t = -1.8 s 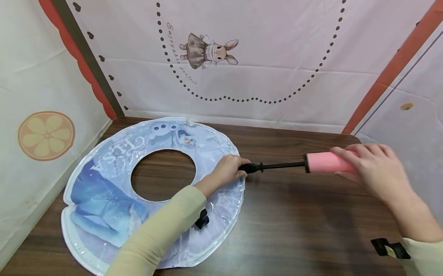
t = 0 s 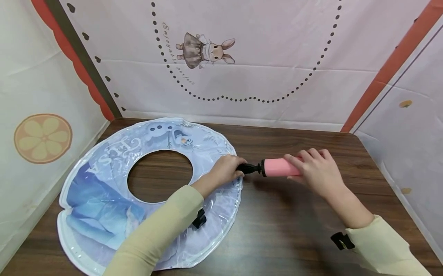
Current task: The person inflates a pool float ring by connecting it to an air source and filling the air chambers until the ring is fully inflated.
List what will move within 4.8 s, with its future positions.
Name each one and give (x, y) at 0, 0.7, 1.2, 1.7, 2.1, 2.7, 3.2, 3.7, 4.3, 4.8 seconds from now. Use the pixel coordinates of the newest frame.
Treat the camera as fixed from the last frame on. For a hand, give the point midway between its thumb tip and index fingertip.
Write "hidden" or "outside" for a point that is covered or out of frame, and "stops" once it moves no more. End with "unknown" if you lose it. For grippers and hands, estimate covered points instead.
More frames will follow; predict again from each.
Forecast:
pink hand pump with black nozzle: (278, 167) (284, 166) (284, 166) (287, 164) (274, 164) (308, 163) (273, 165) (313, 161) (274, 164) (300, 163)
right hand: (285, 166) (296, 164) (294, 166) (300, 162) (284, 164) (320, 163) (283, 164) (328, 160) (284, 162) (316, 162)

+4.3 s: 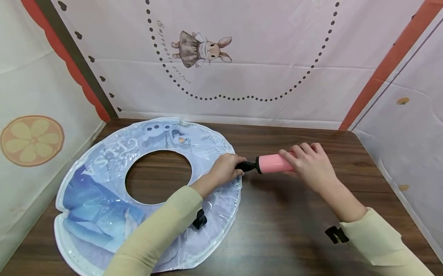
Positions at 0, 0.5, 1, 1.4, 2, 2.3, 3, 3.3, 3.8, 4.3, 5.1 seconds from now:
pink hand pump with black nozzle: (273, 164) (298, 162) (280, 161) (276, 162) (291, 162) (273, 160) (312, 155) (279, 161) (286, 160) (291, 162) (299, 160)
right hand: (282, 162) (314, 161) (294, 158) (287, 159) (307, 159) (282, 158) (330, 154) (292, 158) (302, 159) (311, 158) (318, 160)

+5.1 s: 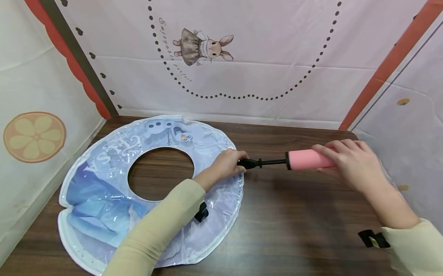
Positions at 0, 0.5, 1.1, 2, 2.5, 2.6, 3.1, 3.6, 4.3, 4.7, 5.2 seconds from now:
pink hand pump with black nozzle: (298, 159) (287, 160) (286, 160) (276, 161) (316, 156) (318, 155) (274, 159) (306, 157) (275, 159) (291, 158) (282, 157)
right hand: (318, 160) (301, 157) (301, 159) (285, 160) (331, 157) (334, 154) (284, 156) (327, 155) (285, 155) (308, 158) (295, 155)

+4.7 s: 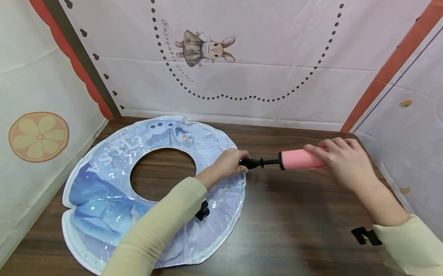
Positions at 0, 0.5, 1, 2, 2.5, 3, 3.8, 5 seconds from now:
pink hand pump with black nozzle: (293, 159) (284, 158) (282, 159) (275, 157) (304, 153) (275, 156) (296, 155) (318, 152)
right hand: (310, 159) (296, 157) (294, 158) (287, 156) (317, 154) (286, 154) (309, 155) (335, 152)

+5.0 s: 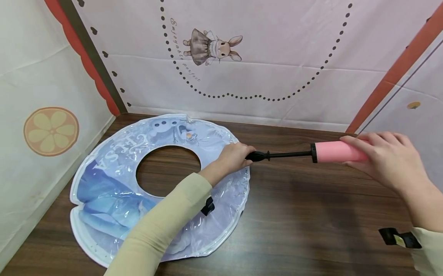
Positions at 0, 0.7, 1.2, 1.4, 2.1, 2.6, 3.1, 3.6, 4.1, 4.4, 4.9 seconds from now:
pink hand pump with black nozzle: (323, 152) (286, 156) (328, 154) (320, 156) (296, 156) (311, 155) (289, 155) (332, 153) (287, 156) (292, 156) (328, 153)
right hand: (340, 152) (298, 154) (351, 156) (337, 157) (306, 156) (326, 153) (303, 155) (356, 154) (300, 154) (305, 155) (348, 154)

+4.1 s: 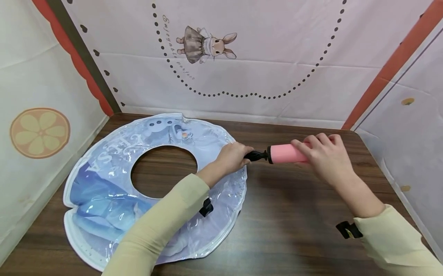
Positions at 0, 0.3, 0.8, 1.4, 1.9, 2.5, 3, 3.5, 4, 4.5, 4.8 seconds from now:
pink hand pump with black nozzle: (283, 154) (288, 154) (324, 151) (282, 154) (320, 151) (280, 155) (322, 150) (283, 153) (303, 153) (301, 152) (280, 152)
right hand: (296, 152) (300, 153) (343, 152) (293, 153) (340, 151) (291, 155) (341, 151) (293, 153) (320, 153) (314, 152) (291, 152)

